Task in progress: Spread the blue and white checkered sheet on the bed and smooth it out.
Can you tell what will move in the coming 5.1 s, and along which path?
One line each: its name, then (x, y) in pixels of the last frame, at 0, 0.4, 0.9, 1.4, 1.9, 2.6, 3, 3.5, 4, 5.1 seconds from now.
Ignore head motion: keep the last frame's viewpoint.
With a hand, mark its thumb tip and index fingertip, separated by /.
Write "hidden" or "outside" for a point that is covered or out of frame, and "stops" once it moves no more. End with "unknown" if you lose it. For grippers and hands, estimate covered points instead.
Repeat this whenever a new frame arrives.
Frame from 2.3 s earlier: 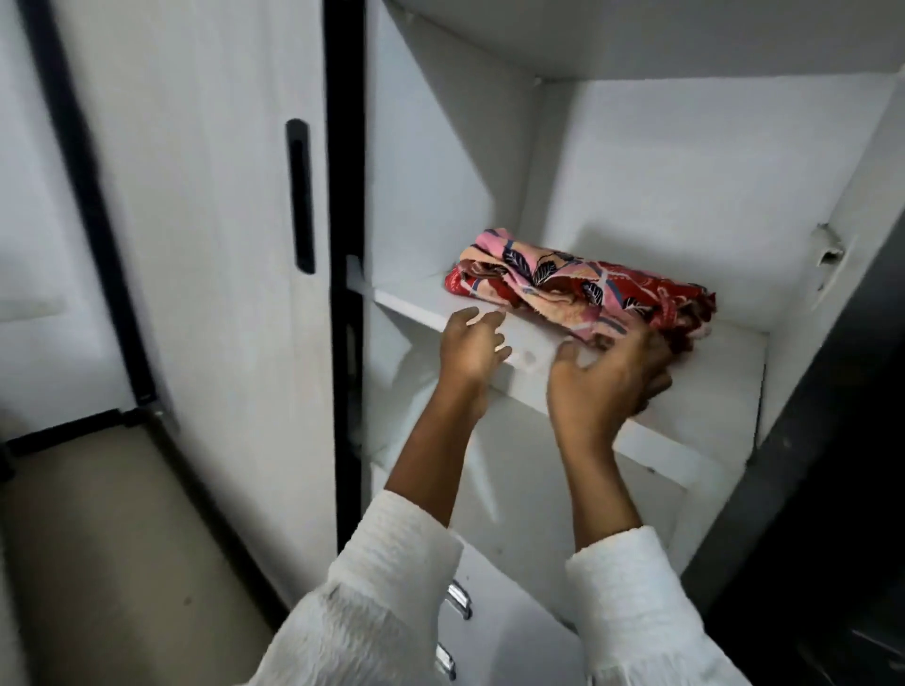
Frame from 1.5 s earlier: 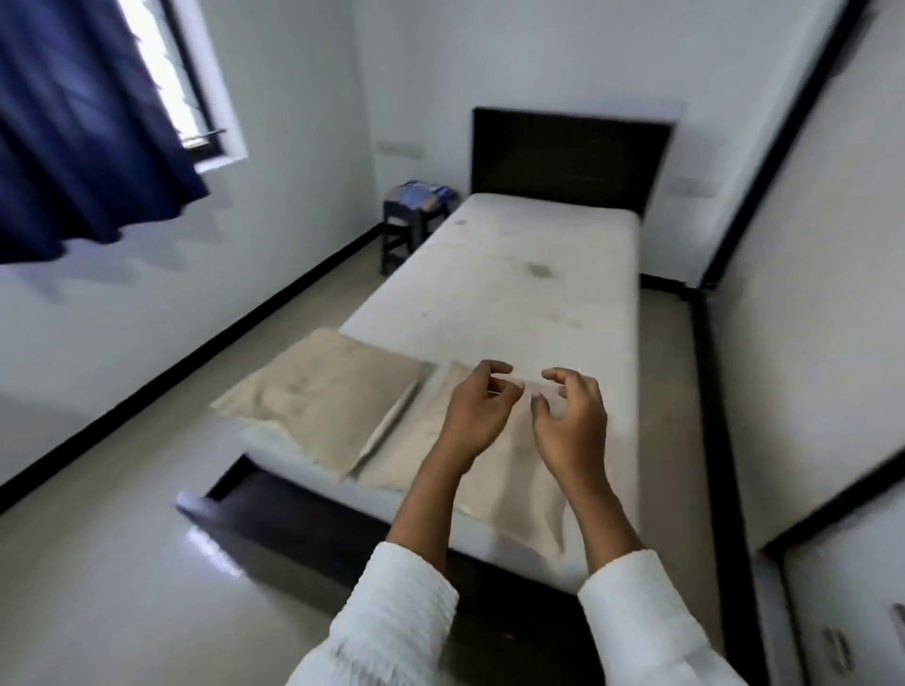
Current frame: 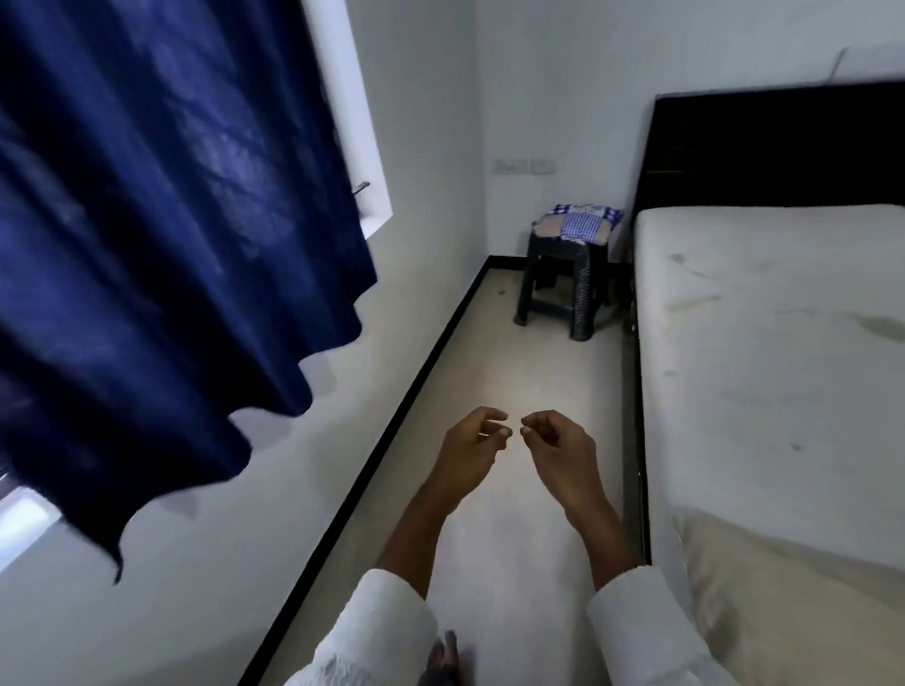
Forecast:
blue and white checkered sheet: (577, 223) (577, 223) (577, 223) (577, 223) (575, 225) (588, 225) (690, 166) outside (868, 194) outside
left hand: (507, 429)/(512, 420) (508, 279)/(513, 274) (555, 205)/(559, 204) (575, 171)/(577, 173) (563, 208)/(557, 211) (589, 200)/(583, 206) (680, 136)/(682, 138) (872, 61)/(881, 72) outside outside
right hand: (527, 427)/(521, 420) (514, 280)/(514, 279) (558, 206)/(556, 204) (575, 178)/(574, 177) (592, 206)/(598, 209) (601, 210)/(611, 217) (700, 149)/(716, 154) outside outside outside

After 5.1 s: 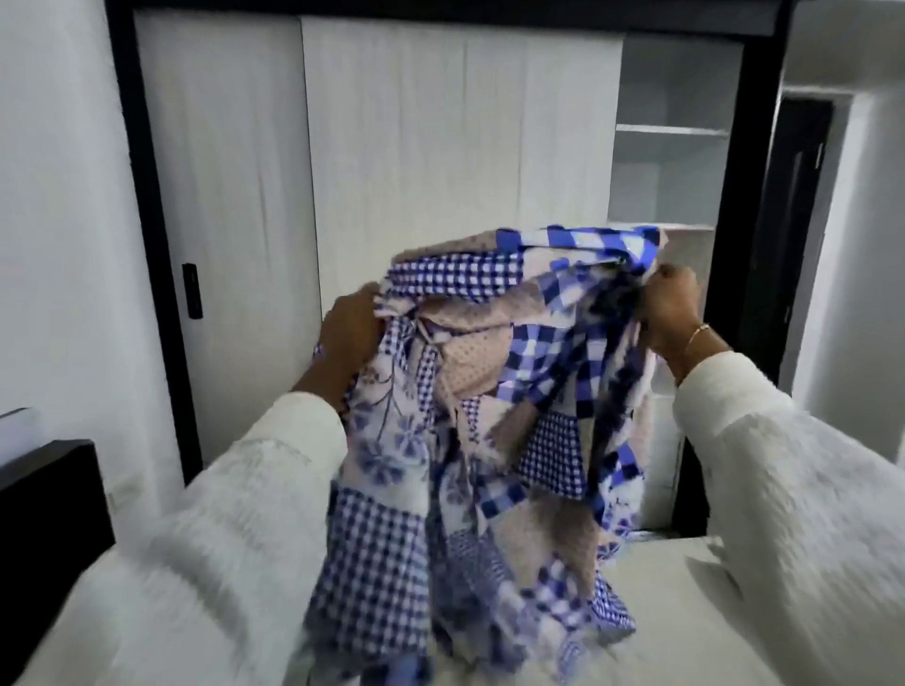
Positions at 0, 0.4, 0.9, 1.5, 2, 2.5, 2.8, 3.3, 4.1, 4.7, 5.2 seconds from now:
blue and white checkered sheet: (488, 438) (500, 475) (527, 486) (524, 520) (508, 523) (527, 525) (516, 502) (473, 519) (498, 394) (460, 458) (449, 356)
left hand: (386, 302)/(374, 292) (367, 304)/(362, 296) (363, 311)/(352, 312) (471, 384)/(485, 386) (433, 389)/(406, 338) (507, 345)/(549, 366) (378, 286)/(395, 296) (446, 339)/(450, 340) (462, 372)/(417, 343) unknown
right hand: (654, 274)/(641, 277) (651, 283)/(647, 295) (646, 275)/(636, 279) (588, 355)/(590, 330) (607, 342)/(602, 335) (543, 308)/(532, 288) (533, 351)/(579, 315) (487, 353)/(529, 318) (456, 274)/(450, 275) (456, 496)/(521, 452) (510, 287)/(510, 268)

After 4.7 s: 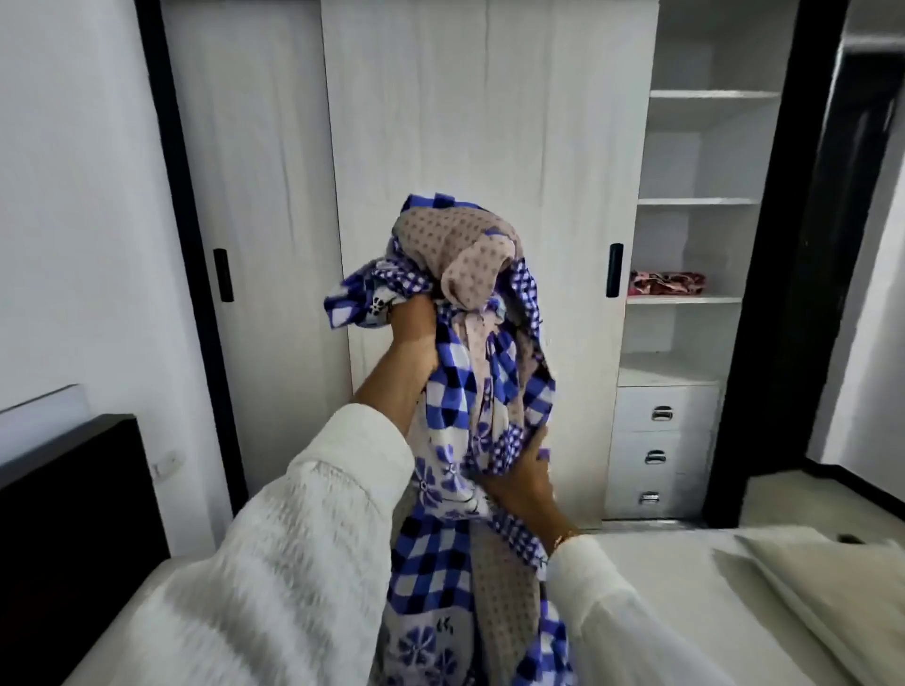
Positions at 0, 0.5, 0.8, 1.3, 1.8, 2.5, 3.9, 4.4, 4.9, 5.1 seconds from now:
blue and white checkered sheet: (464, 438) (452, 336) (471, 355) (517, 505) (509, 432) (530, 520) (468, 568) (473, 536) (476, 510) (449, 538)
right hand: (460, 476)/(530, 434) (515, 265)/(517, 244) (585, 279)/(578, 259) (654, 349)/(644, 347) (696, 282)/(683, 273) (577, 355)/(578, 357) (532, 352)/(522, 349) unknown

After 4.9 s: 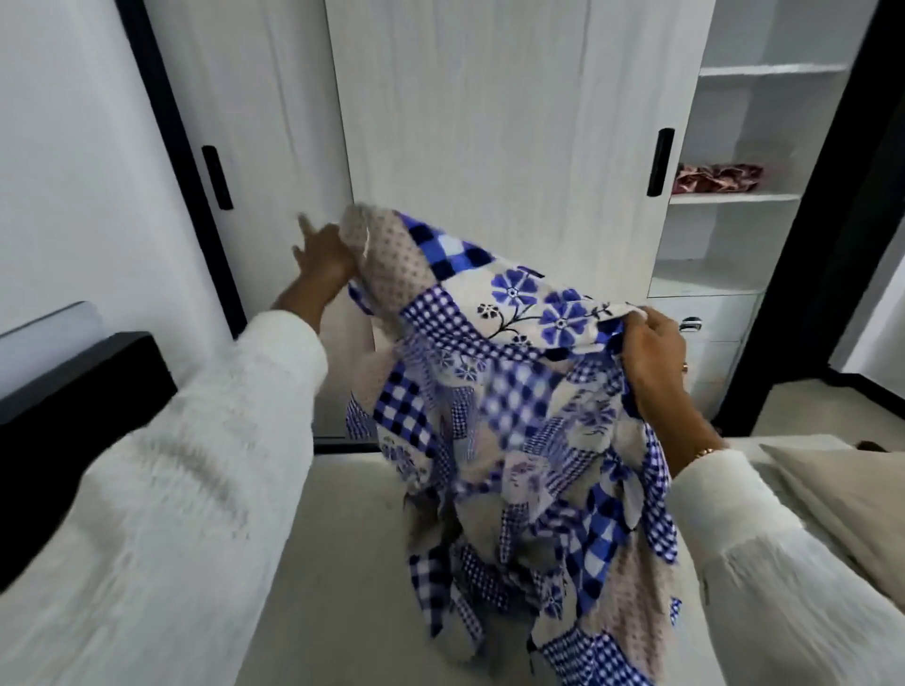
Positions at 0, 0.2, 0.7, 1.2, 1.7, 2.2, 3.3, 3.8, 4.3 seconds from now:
blue and white checkered sheet: (523, 431) (494, 459) (474, 524) (496, 565) (472, 602) outside outside (450, 664) (508, 574)
left hand: (357, 243)/(343, 238) (356, 293)/(337, 304) (409, 329)/(393, 322) (423, 472)/(414, 448) (249, 441)/(270, 435) outside (301, 612)/(324, 608) outside (492, 487)/(496, 492)
right hand: (630, 316)/(606, 320) (619, 326)/(598, 343) (455, 401)/(488, 337) (546, 337)/(517, 333) (453, 456)/(438, 505) outside outside unknown

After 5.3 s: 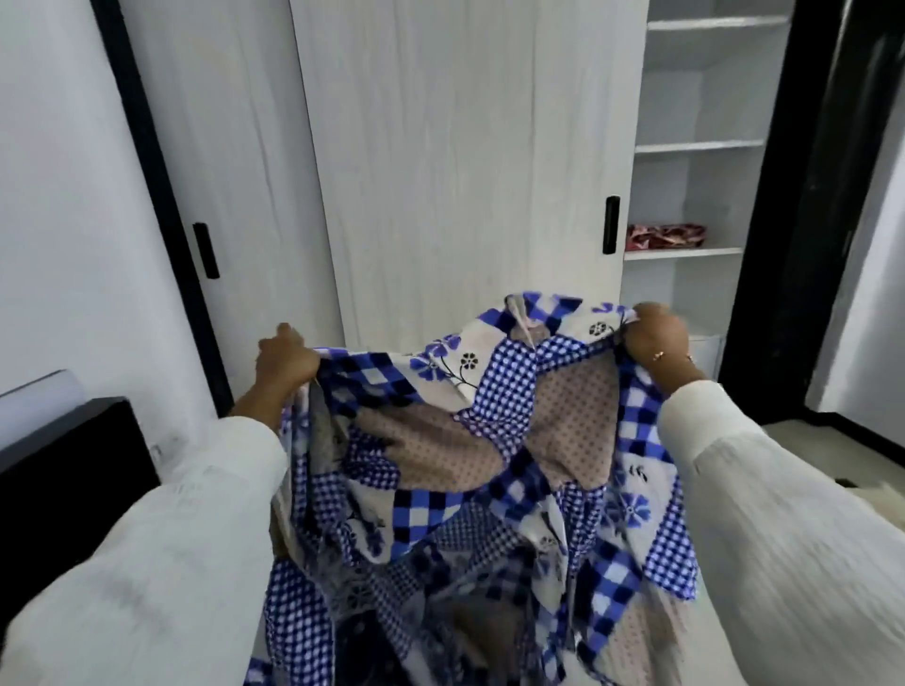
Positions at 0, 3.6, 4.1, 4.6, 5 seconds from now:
blue and white checkered sheet: (481, 488) (610, 651) (458, 609) (303, 374) (308, 392)
left hand: (311, 359)/(295, 346) (333, 585)/(362, 656) (220, 578)/(235, 570) (167, 248)/(174, 242) (107, 320)/(112, 313)
right hand: (633, 324)/(634, 323) (455, 483)/(409, 515) unknown

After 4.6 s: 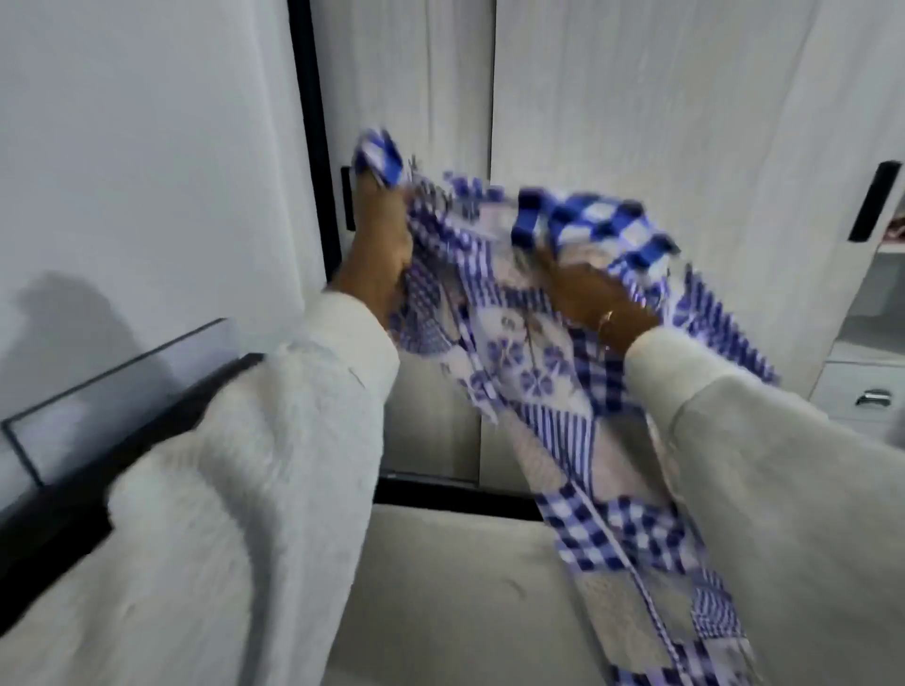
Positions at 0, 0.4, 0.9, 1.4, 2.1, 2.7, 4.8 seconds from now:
blue and white checkered sheet: (566, 382) (647, 432) outside outside outside outside outside
left hand: (404, 187)/(403, 180) (339, 282)/(344, 272) outside outside outside outside (274, 658)/(213, 659)
right hand: (546, 278)/(538, 282) (527, 299)/(501, 338) outside outside outside outside (475, 538)/(502, 529)

